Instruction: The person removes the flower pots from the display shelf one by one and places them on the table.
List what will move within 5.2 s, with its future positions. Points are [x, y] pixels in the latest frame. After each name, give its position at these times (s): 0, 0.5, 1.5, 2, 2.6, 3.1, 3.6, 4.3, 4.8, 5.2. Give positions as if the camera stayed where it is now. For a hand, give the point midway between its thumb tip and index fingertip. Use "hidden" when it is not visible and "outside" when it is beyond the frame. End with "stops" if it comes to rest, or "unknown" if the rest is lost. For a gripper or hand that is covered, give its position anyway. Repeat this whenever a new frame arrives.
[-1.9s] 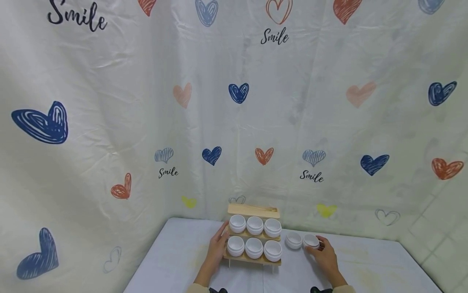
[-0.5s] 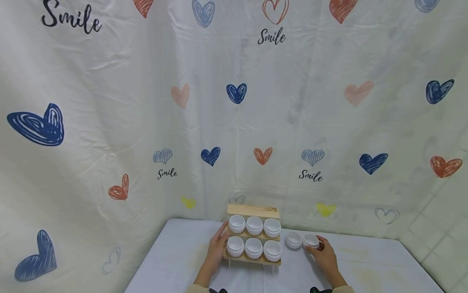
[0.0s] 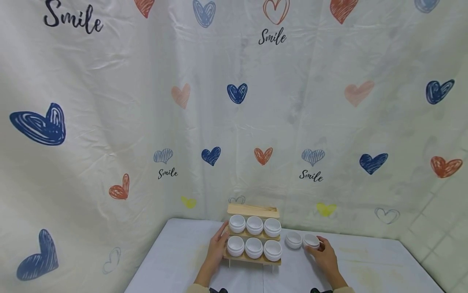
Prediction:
right hand: [319, 243] [322, 245] [305, 232] [291, 228] [284, 226] [279, 225] stops

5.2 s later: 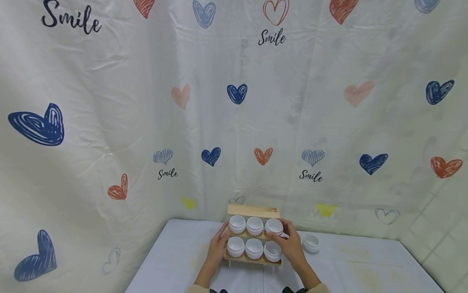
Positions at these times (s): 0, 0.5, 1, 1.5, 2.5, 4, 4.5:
small white flower pot: [274, 227] [277, 226] [280, 227] [286, 229] [293, 237] [297, 249] [298, 251]
right hand: [280, 226] [283, 225] [287, 226] [292, 227] [298, 236] [303, 249] [303, 251]

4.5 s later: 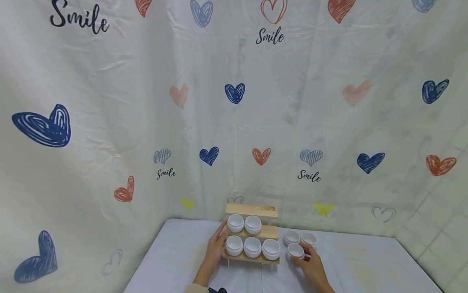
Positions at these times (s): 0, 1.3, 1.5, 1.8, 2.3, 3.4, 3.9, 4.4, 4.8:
right hand: [301, 252] [302, 254] [302, 255] [302, 255] [302, 255] [293, 229] [281, 220] [272, 221] [266, 222]

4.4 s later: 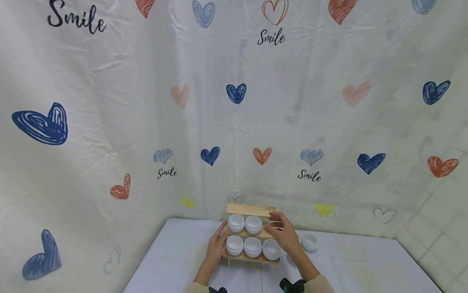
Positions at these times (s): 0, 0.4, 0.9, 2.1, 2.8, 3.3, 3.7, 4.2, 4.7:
right hand: [273, 220] [266, 221] [261, 224] [260, 225] [262, 225] [262, 225] [264, 224] stops

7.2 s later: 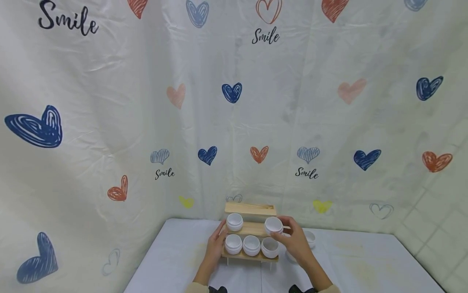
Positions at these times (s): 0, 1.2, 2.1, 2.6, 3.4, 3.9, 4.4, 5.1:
small white flower pot: [273, 225] [291, 234] [301, 241] [307, 244] [314, 250] stops
right hand: [280, 226] [297, 234] [308, 241] [314, 245] [322, 250] stops

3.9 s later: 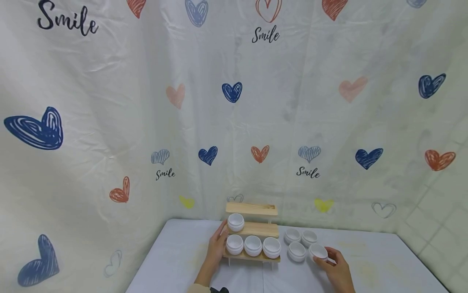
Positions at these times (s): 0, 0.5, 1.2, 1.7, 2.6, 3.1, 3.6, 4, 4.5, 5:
right hand: [326, 252] [324, 252] [323, 253] [322, 253] [323, 253] [329, 254] [329, 245] [306, 234] [279, 228] [266, 224]

